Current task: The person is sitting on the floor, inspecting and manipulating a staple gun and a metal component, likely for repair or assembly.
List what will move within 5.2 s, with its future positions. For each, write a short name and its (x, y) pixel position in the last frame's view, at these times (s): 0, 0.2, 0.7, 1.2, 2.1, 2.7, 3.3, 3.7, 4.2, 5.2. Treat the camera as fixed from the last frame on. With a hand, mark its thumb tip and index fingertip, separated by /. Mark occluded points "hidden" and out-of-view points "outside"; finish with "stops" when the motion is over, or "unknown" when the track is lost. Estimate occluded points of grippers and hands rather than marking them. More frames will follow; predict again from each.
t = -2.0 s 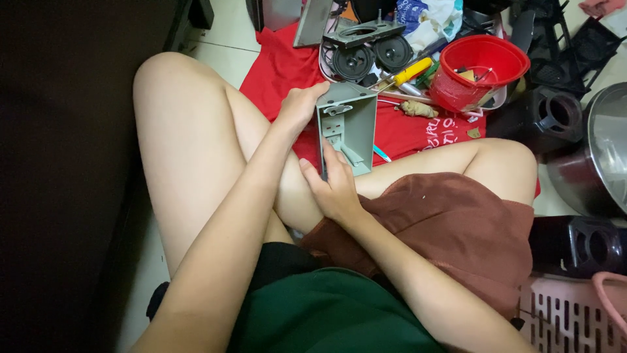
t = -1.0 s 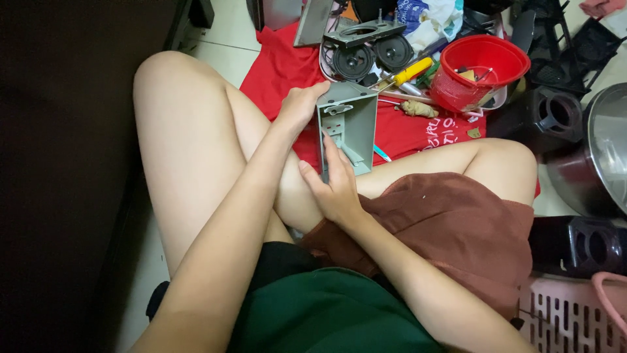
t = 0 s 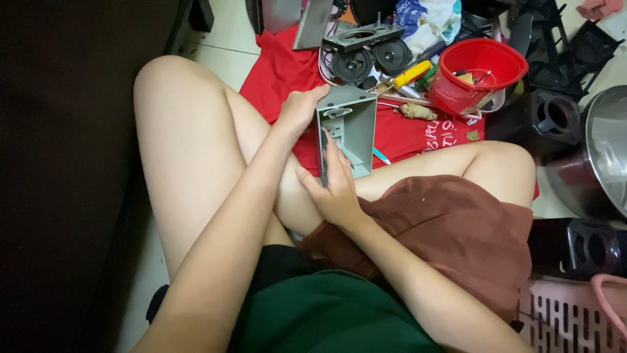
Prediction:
small yellow and dark sandpaper piece: (324, 157) (324, 148) (325, 153) (323, 154) (322, 150) (332, 134) stops
right hand: (297, 171)/(320, 130) (298, 166)/(319, 131) (300, 168)/(323, 128) (297, 166)/(316, 129) (296, 167)/(318, 121) (295, 169)/(318, 123) (297, 170)/(320, 121) (297, 168)/(320, 121) (297, 167)/(319, 120) (313, 166)/(322, 132)

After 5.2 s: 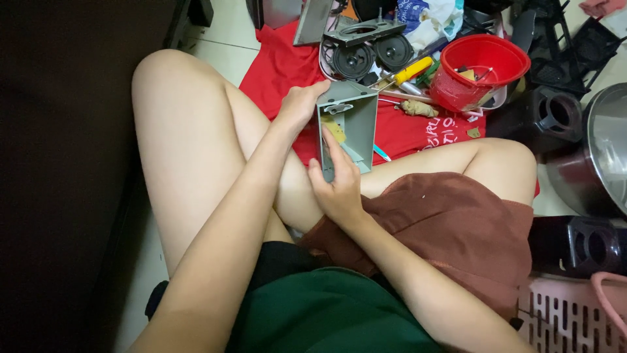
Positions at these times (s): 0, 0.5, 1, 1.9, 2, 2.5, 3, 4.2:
right hand: (313, 163)/(322, 128) (331, 143)/(324, 145) (333, 142)/(326, 148) (336, 144)/(331, 149) (341, 141)/(335, 146) (334, 142)/(329, 149) stops

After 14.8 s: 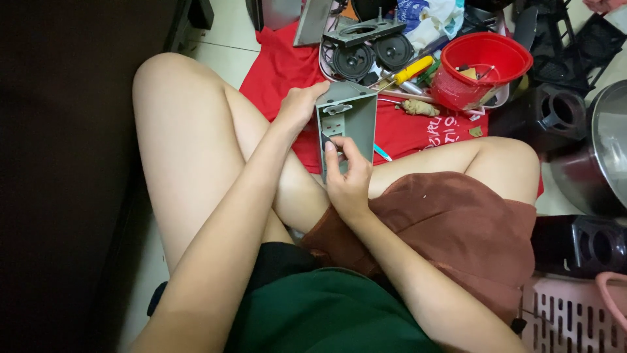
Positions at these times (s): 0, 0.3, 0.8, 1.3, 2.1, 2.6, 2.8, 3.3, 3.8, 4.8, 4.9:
small yellow and dark sandpaper piece: (327, 142) (327, 141) (326, 142) (326, 135) (327, 132) (328, 146) (331, 138) (327, 130) (338, 120) (329, 130) (344, 119)
left hand: (339, 84)/(318, 97) (339, 84)/(320, 96) (338, 84)/(318, 97) (338, 85)/(320, 97) (339, 83)/(317, 94) (328, 81)/(323, 89) (345, 82)/(329, 86) (358, 88)/(322, 83) (352, 86)/(318, 89) stops
right hand: (330, 145)/(324, 145) (329, 144)/(324, 145) (327, 146)/(324, 139) (328, 137)/(324, 129) (331, 139)/(324, 132) (329, 152)/(324, 146) (332, 144)/(328, 137) (331, 136)/(326, 131) (343, 128)/(337, 122) (334, 133)/(330, 133) (350, 127)/(343, 124)

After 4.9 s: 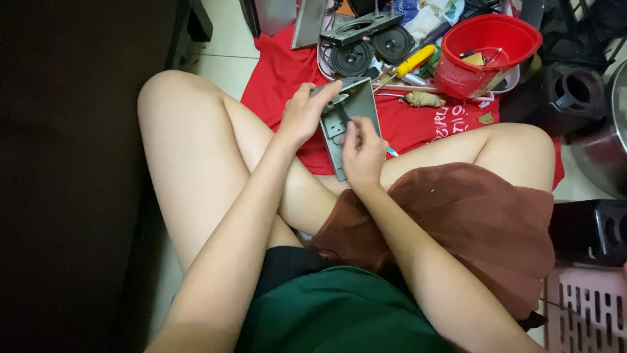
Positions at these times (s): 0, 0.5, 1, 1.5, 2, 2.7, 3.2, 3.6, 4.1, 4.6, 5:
small yellow and dark sandpaper piece: (345, 117) (333, 113) (334, 130) (338, 129) (334, 131) (333, 128) (330, 131) stops
left hand: (346, 84)/(319, 88) (335, 75)/(309, 86) (340, 77)/(312, 86) (331, 81)/(318, 93) (330, 80)/(309, 85) (329, 83)/(315, 91) (342, 79)/(314, 85) (338, 80)/(311, 85) (335, 78)/(310, 85) (329, 81)/(319, 96) (330, 80)/(319, 92)
right hand: (351, 124)/(345, 122) (347, 132)/(344, 111) (339, 128)/(337, 123) (341, 134)/(342, 116) (340, 135)/(342, 128) (338, 132)/(342, 127) (333, 132)/(336, 131) stops

